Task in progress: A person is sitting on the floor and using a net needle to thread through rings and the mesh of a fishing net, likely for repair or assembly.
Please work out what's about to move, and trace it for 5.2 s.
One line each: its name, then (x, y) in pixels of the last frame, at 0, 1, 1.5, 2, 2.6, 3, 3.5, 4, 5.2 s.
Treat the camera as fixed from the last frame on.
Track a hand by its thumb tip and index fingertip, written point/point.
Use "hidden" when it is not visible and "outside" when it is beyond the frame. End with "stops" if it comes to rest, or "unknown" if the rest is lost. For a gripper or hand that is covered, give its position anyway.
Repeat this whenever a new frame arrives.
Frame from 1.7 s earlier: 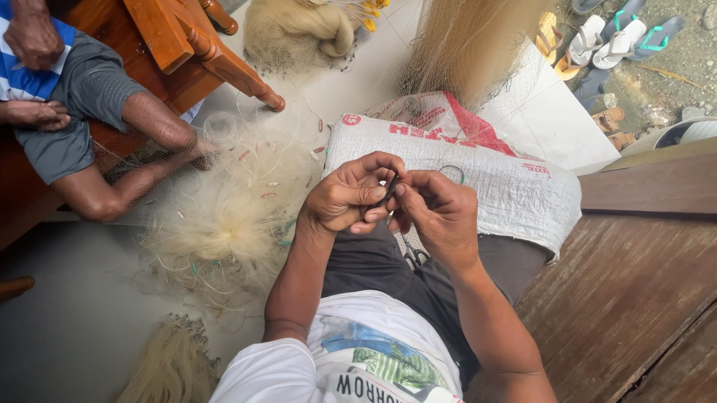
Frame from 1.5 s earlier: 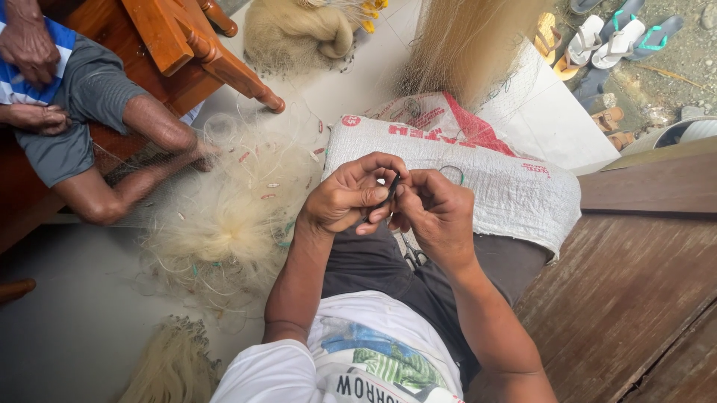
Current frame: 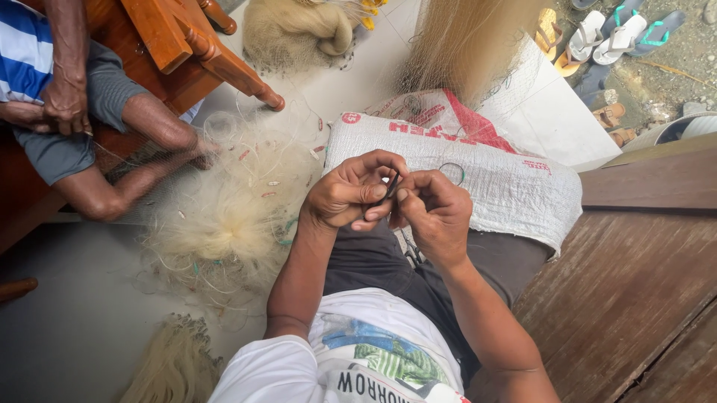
black net needle: (391, 188) (387, 187) (387, 184) (389, 187) (397, 184) (396, 180) (402, 182) (383, 173) (397, 183)
left hand: (383, 189)/(404, 165) (379, 183)/(396, 164) (378, 180)/(397, 159) (381, 185)/(399, 165) (387, 183)/(405, 165) (389, 177)/(407, 158) (396, 180)/(416, 160) (380, 167)/(400, 143) (391, 176)/(409, 158)
right hand: (398, 190)/(398, 192) (392, 183)/(388, 181) (397, 181)/(393, 177) (401, 181)/(392, 179) (406, 176)/(400, 177) (408, 175)/(404, 170) (415, 176)/(413, 174) (411, 171)/(405, 172) (406, 182)/(404, 185)

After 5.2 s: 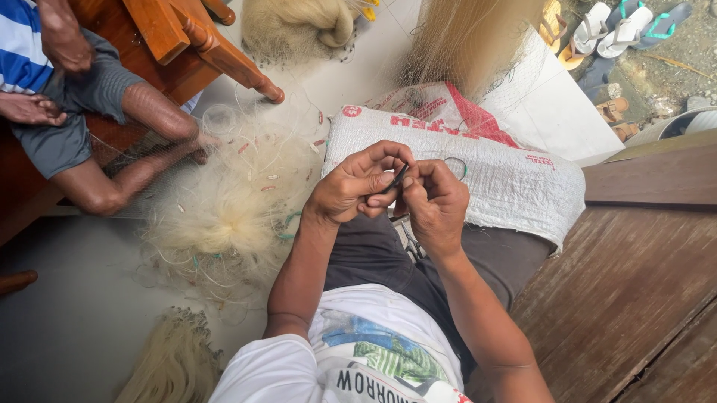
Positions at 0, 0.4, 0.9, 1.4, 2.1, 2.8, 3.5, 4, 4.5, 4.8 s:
black net needle: (397, 179) (404, 176) (390, 175) (393, 178) (401, 170) (397, 172) (389, 156) (388, 158) (394, 157) (400, 159)
left hand: (391, 172)/(409, 154) (397, 171)/(417, 157) (389, 164)/(403, 152) (397, 161)/(401, 158) (406, 173)/(398, 174) (410, 169)/(400, 172) (382, 159)/(384, 154) (379, 161)/(388, 146) (385, 162)/(389, 153) (390, 163)/(392, 158)
right hand: (406, 178)/(404, 181) (411, 171)/(409, 169) (421, 164)/(416, 167) (411, 165)/(407, 161) (411, 171)/(409, 168) (415, 167)/(410, 163) (417, 171)/(412, 163) (412, 182)/(406, 184) (416, 159)/(413, 147) (408, 159)/(406, 156)

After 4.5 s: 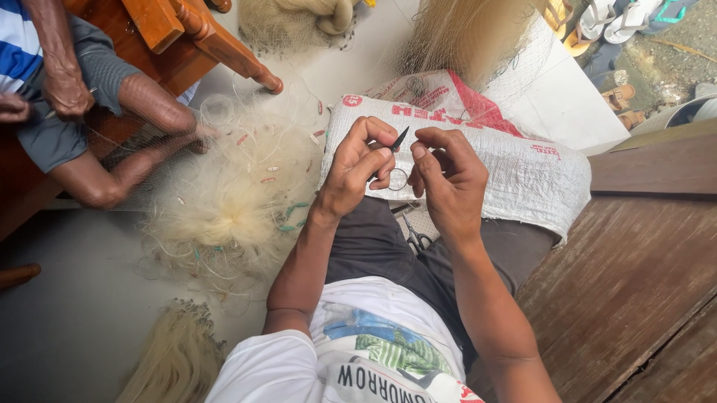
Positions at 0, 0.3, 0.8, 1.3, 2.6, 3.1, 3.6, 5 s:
black net needle: (395, 144) (402, 147) (413, 140) (403, 129) (413, 145) (415, 147) (415, 147) (411, 134)
left hand: (387, 150)/(391, 140) (392, 152)/(394, 146) (401, 143)/(413, 132) (398, 125)/(420, 115) (412, 141)/(420, 134) (414, 145)/(422, 135) (413, 151)/(422, 138) (408, 125)/(417, 120)
right hand: (419, 146)/(416, 134) (411, 147)/(408, 143) (427, 139)/(423, 144) (441, 128)/(436, 130) (419, 144)/(417, 141) (419, 144)/(419, 141) (419, 147)/(419, 147) (420, 165)/(420, 167)

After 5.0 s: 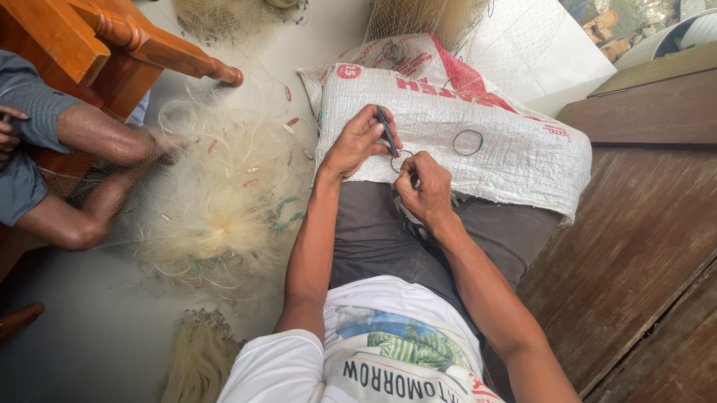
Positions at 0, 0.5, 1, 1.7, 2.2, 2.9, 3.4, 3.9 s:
black net needle: (388, 133) (373, 123) (379, 129) (398, 137) (396, 137) (391, 139) (400, 153) (388, 144)
left hand: (383, 125)/(392, 117) (367, 114)/(372, 106) (376, 112)/(383, 106) (390, 142)/(407, 129) (391, 148)/(406, 132) (394, 151)/(413, 126) (411, 161)/(419, 157) (412, 150)/(404, 154)
right hand: (403, 168)/(404, 172) (401, 183)/(404, 187) (414, 168)/(420, 152) (434, 116)/(425, 119) (437, 125)/(428, 120) (544, 138)/(538, 129) (615, 126)/(612, 118) (600, 149)/(609, 141)

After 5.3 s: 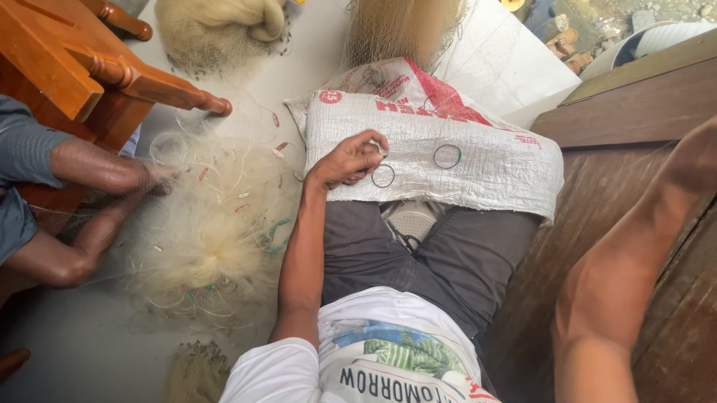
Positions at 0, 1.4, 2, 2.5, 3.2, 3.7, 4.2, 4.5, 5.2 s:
black net needle: (372, 147) (360, 149) (359, 158) (389, 154) (370, 144) (339, 125) (391, 155) (378, 146) (370, 161)
left hand: (381, 156)/(386, 148) (360, 134)/(371, 139) (368, 136)/(380, 135) (385, 157)/(390, 142) (390, 140)/(384, 149) (331, 106)/(342, 112) (401, 168)/(403, 159) (381, 133)/(390, 134) (369, 138)/(376, 148)
right hand: (691, 145)/(672, 139) (379, 174)/(381, 154) (421, 162)/(415, 154) (458, 123)/(449, 118) (455, 129)/(446, 125) (484, 144)/(477, 133) (586, 86)/(578, 84) (589, 117)/(579, 117) (669, 112)/(672, 99)

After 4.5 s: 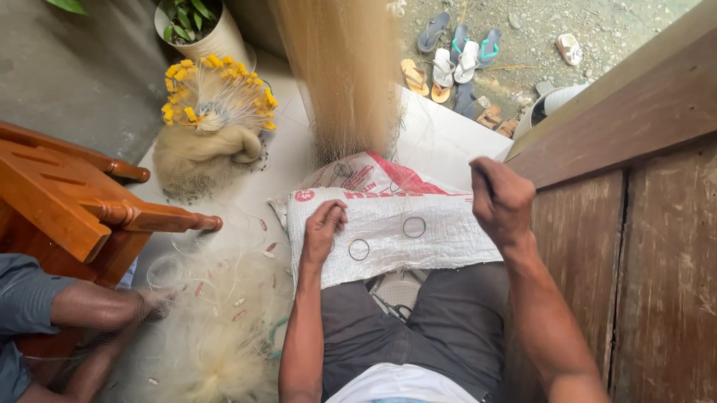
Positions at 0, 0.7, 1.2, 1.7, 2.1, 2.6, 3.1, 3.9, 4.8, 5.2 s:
black net needle: (338, 219) (333, 234) (318, 217) (328, 218) (331, 222) (337, 224) (336, 216) (325, 215) (300, 208) (322, 223)
left hand: (338, 208)/(346, 207) (327, 215)/(335, 222) (306, 204)/(318, 202) (321, 205)/(332, 203) (323, 207)/(336, 205) (334, 212)/(346, 212) (327, 200)/(339, 202) (313, 198)/(327, 204) (285, 197)/(292, 197) (322, 202)/(332, 210)
right hand: (477, 165)/(470, 166) (538, 148)/(535, 139) (494, 197)/(487, 185) (506, 183)/(506, 174) (348, 213)/(344, 191) (341, 227)/(341, 225) (348, 226)/(349, 225) (383, 245)/(373, 244) (392, 258)/(382, 257) (467, 200)/(461, 196)

